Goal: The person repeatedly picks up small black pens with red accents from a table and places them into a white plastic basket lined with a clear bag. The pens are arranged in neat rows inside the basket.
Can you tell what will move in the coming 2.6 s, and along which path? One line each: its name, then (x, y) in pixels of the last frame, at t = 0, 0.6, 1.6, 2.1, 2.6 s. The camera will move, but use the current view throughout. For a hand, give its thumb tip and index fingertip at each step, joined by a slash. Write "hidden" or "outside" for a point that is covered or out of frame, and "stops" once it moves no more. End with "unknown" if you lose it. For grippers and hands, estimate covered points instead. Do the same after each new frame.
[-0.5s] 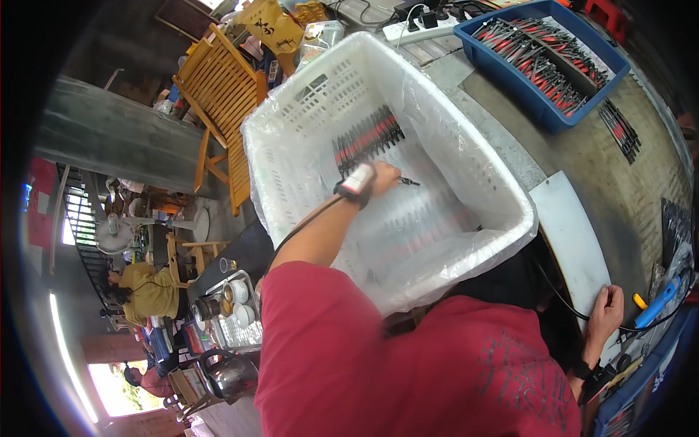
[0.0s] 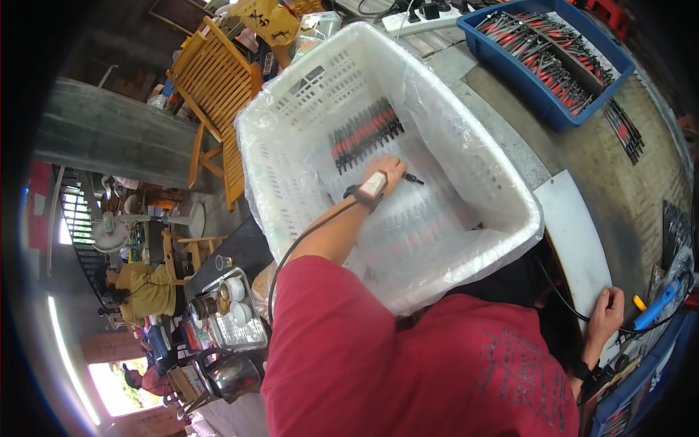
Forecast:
black pen with red accents: (402, 174) (400, 170) (336, 154) stops
left hand: (396, 175)/(399, 172) (413, 171)/(409, 182) (340, 160)/(335, 163) stops

